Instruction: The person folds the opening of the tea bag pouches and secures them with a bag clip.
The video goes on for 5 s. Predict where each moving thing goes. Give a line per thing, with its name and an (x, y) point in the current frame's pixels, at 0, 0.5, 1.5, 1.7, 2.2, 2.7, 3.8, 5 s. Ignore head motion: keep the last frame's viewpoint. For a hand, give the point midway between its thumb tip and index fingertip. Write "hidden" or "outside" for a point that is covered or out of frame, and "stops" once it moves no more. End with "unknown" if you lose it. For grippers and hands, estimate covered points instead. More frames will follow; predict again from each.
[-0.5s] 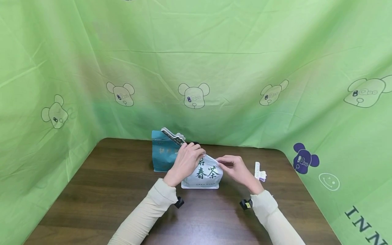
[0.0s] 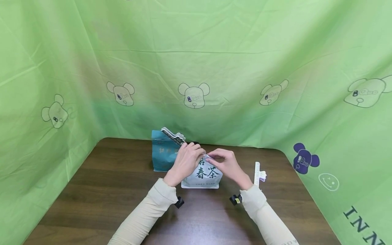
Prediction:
right hand: (218, 158) (217, 157) (219, 159) (220, 160) (222, 161) (222, 160) (226, 163) (228, 164)

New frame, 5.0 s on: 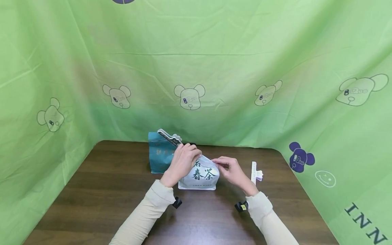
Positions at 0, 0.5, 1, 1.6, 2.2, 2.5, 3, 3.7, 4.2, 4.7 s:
purple and white bag clip: (255, 174) (255, 174) (254, 175) (254, 176) (254, 177) (254, 177) (249, 168) (228, 159) (222, 158) (222, 159)
right hand: (224, 164) (238, 157) (263, 161) (265, 174) (266, 177) (266, 174) (261, 166) (239, 159) (233, 159) (235, 159)

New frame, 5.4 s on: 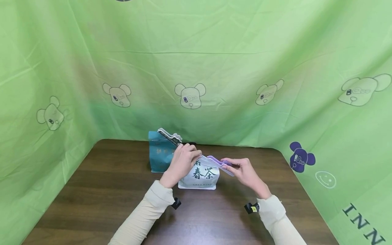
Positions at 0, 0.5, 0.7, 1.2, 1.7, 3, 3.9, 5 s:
white tea pouch with green characters: (198, 174) (198, 174) (199, 174) (198, 174) (199, 174) (198, 174) (198, 174) (208, 166)
purple and white bag clip: (222, 165) (219, 165) (216, 163) (213, 161) (211, 159) (204, 155) (202, 155) (213, 148)
left hand: (212, 156) (212, 155) (212, 155) (211, 154) (209, 152) (208, 152) (207, 153) (220, 147)
right hand: (233, 164) (229, 164) (227, 163) (224, 161) (223, 160) (216, 154) (210, 156) (222, 149)

